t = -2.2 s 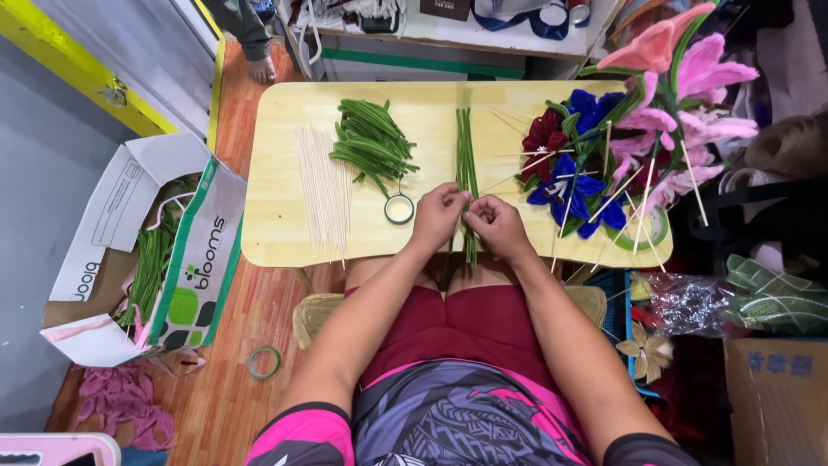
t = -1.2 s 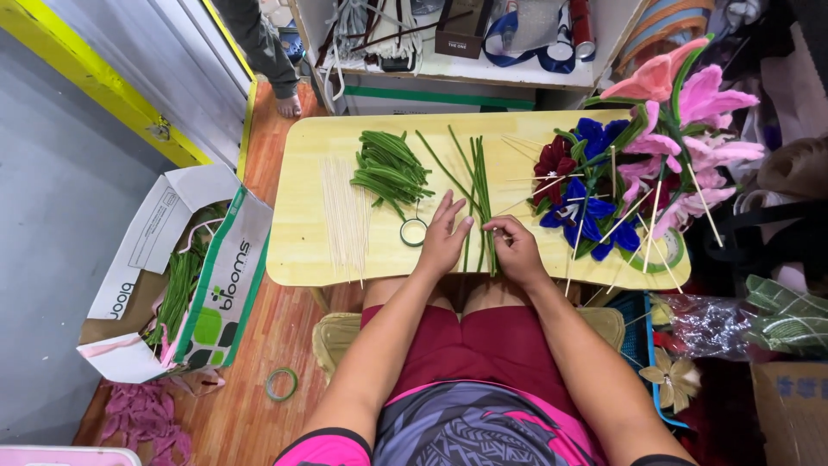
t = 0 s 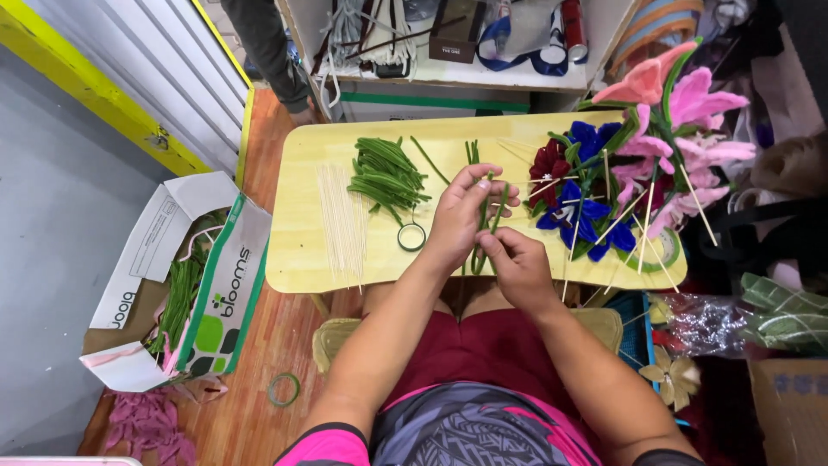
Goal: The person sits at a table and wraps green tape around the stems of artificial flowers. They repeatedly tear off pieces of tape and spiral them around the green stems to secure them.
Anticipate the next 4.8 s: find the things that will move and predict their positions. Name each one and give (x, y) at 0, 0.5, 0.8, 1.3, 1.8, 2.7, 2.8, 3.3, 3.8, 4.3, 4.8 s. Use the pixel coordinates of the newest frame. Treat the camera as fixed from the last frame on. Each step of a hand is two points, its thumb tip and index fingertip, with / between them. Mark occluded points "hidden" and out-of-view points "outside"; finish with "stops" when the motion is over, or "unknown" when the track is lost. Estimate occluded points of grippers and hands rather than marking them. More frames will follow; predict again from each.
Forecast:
green pipe cleaner: (495, 214) (491, 221) (487, 222) (468, 232) (468, 241) (468, 240) (468, 241) (472, 237) (432, 222) (429, 241) (438, 236)
green pipe cleaner: (440, 172) (440, 172) (440, 172) (440, 172) (440, 172) (440, 172) (440, 172) (440, 172) (440, 172) (432, 186) (492, 276)
left hand: (487, 184)/(500, 170) (493, 194)/(506, 179) (490, 196)/(499, 192) (432, 180)/(437, 177) (448, 188)/(451, 186) (444, 185)/(446, 184) (441, 185)/(443, 184) (476, 241)/(477, 225) (436, 221)/(435, 218) (429, 226)/(427, 221) (443, 212)/(438, 209)
right hand: (485, 234)/(477, 248) (487, 237)/(485, 260) (482, 240)/(479, 254) (488, 254)/(489, 237) (475, 264)/(476, 246) (480, 258)/(476, 257) (480, 257)/(477, 256) (488, 246)/(485, 241) (477, 223)/(482, 216) (477, 212)/(476, 206) (509, 223)/(503, 219)

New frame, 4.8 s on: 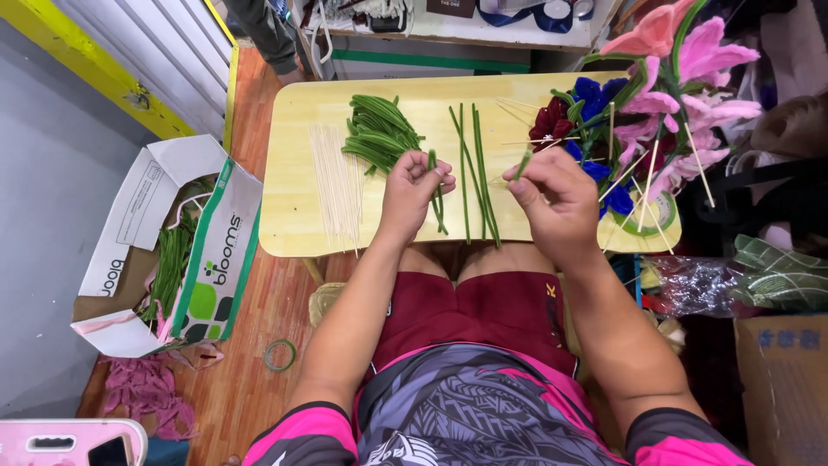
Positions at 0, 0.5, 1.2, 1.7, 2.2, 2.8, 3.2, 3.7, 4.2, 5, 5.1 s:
green pipe cleaner: (436, 194) (444, 178) (401, 185) (433, 198) (473, 216) (483, 229) (486, 230) (466, 251) (461, 217) (467, 230) (473, 237)
green pipe cleaner: hidden (606, 310) (479, 204) (569, 228) hidden (605, 206) (587, 176) (597, 179) (530, 216) (555, 230) (544, 241)
left hand: (442, 170)/(436, 166) (470, 173)/(464, 171) (404, 145)/(418, 145) (467, 179)/(466, 193) (504, 202)/(503, 211) (512, 199)/(527, 205) (513, 206)/(528, 204) (502, 213)/(510, 215) (477, 211)/(481, 212) (477, 230)/(481, 226) (473, 241)/(481, 237)
right hand: (511, 175)/(505, 172) (482, 201)/(479, 206) (507, 231)/(506, 208) (594, 156)/(573, 157) (498, 182)/(498, 162) (593, 146)/(567, 138) (628, 131)/(601, 120) (635, 116)/(606, 112) (482, 215)/(479, 198) (494, 225)/(498, 227) (492, 234)/(501, 236)

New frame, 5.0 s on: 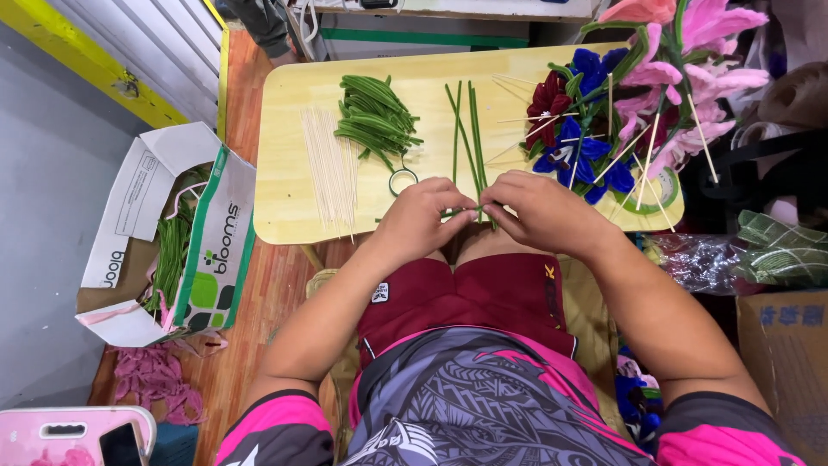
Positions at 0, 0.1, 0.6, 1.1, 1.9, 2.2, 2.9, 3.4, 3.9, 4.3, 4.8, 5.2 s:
green pipe cleaner: (459, 212) (466, 220) (465, 221) (466, 225) (466, 208) (473, 206) (473, 201) (476, 198) (473, 185) (475, 177) (473, 181) (477, 189)
green pipe cleaner: (476, 208) (476, 221) (475, 221) (466, 231) (463, 233) (476, 240) (475, 204) (488, 216) (479, 192) (484, 203) (484, 205) (481, 197)
left hand: (470, 213)/(474, 208) (466, 224)/(474, 220) (476, 221)/(481, 223) (478, 223)/(471, 223) (470, 198)/(468, 208) (463, 199)/(472, 179) (465, 204)/(469, 203) (467, 188)/(462, 189) (463, 174)/(460, 177) (463, 167)/(472, 166) (462, 179)/(471, 171) (466, 181)/(470, 179)
right hand: (487, 207)/(492, 209) (485, 216)/(495, 218) (491, 223)/(498, 238) (481, 225)/(483, 237) (474, 199)/(474, 199) (481, 203)/(479, 209) (475, 205)/(478, 205) (486, 189)/(484, 187) (480, 195)/(473, 188) (478, 176)/(469, 192) (473, 182)/(464, 184) (493, 193)/(484, 190)

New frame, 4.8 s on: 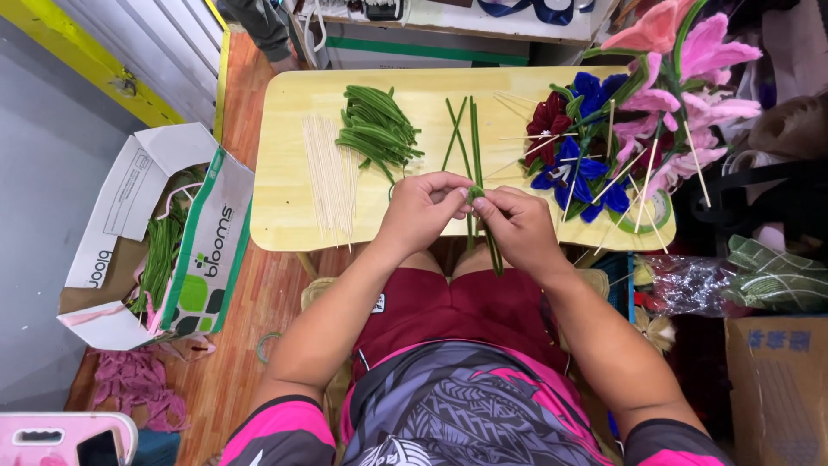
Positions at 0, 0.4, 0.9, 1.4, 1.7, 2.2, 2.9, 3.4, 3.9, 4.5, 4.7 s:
green pipe cleaner: (475, 197) (478, 204) (480, 197) (483, 209) (477, 218) (476, 218) (473, 207) (465, 192) (487, 160) (452, 181) (456, 183)
green pipe cleaner: (485, 220) (482, 212) (482, 201) (485, 213) (480, 222) (479, 221) (473, 207) (465, 192) (487, 160) (452, 181) (456, 183)
left hand: (464, 194)/(473, 187) (468, 196)/(472, 194) (464, 182)/(466, 177) (471, 199)/(473, 186) (467, 207)/(466, 197) (464, 207)/(463, 206) (451, 186)/(450, 186) (427, 167)/(420, 150) (482, 227)/(478, 195) (449, 229)/(493, 183) (453, 233)/(497, 184)
right hand: (475, 198)/(466, 199) (494, 209)/(486, 206) (484, 203)/(478, 197) (489, 213)/(479, 218) (483, 217)/(475, 228) (482, 217)/(473, 226) (495, 221)/(487, 217) (501, 216)/(497, 212) (511, 194)/(504, 202) (488, 210)/(501, 189) (492, 205)/(501, 190)

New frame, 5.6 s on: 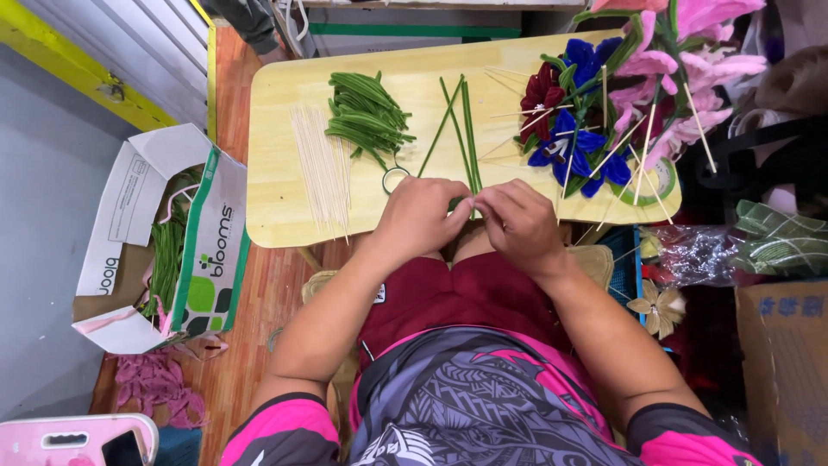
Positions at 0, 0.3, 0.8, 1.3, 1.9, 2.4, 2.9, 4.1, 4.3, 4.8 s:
green pipe cleaner: (459, 203) (456, 204) (463, 200) (452, 192) (453, 202) (455, 217) (448, 223) (462, 217) (470, 132) (454, 142)
green pipe cleaner: (459, 203) (456, 204) (463, 200) (452, 192) (453, 202) (455, 217) (448, 223) (462, 217) (470, 132) (454, 142)
left hand: (470, 199)/(469, 202) (462, 208)/(466, 211) (461, 203)/(460, 205) (458, 189)/(456, 195) (461, 200)/(462, 205) (460, 218)/(448, 217) (464, 188)/(468, 193) (471, 218)/(461, 215) (492, 203)/(494, 199) (483, 180)/(488, 191)
right hand: (474, 200)/(475, 200) (468, 206)/(468, 206) (483, 200)/(489, 200) (459, 195)/(458, 208) (467, 192)/(464, 203) (469, 209)/(467, 206) (471, 184)/(471, 185) (476, 206)/(472, 213) (508, 160)/(501, 166) (481, 183)/(475, 202)

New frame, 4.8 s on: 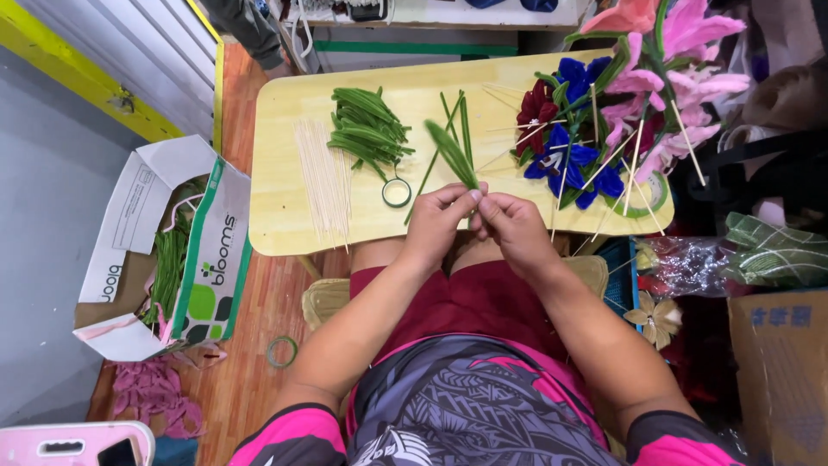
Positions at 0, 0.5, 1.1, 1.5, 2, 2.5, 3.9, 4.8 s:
green pipe cleaner: (453, 155) (438, 173) (467, 190) (437, 173) (374, 131) stops
green pipe cleaner: (453, 155) (438, 173) (467, 190) (437, 173) (374, 131) stops
green pipe cleaner: hidden (466, 149) (466, 149) (466, 149) (466, 149) (461, 145) (485, 153) (463, 229)
left hand: (481, 193)/(486, 203) (467, 184)/(468, 185) (387, 146)/(395, 140) (464, 206)/(467, 203) (396, 181)/(396, 174) (409, 190)/(408, 183) (450, 190)/(451, 197) (448, 158)/(445, 145)
right hand: (480, 195)/(474, 213) (473, 211)/(465, 229) (487, 215)/(476, 230) (466, 201)/(457, 220) (404, 135)/(402, 129) (444, 165)/(451, 154) (476, 193)/(473, 179) (461, 248)/(455, 236)

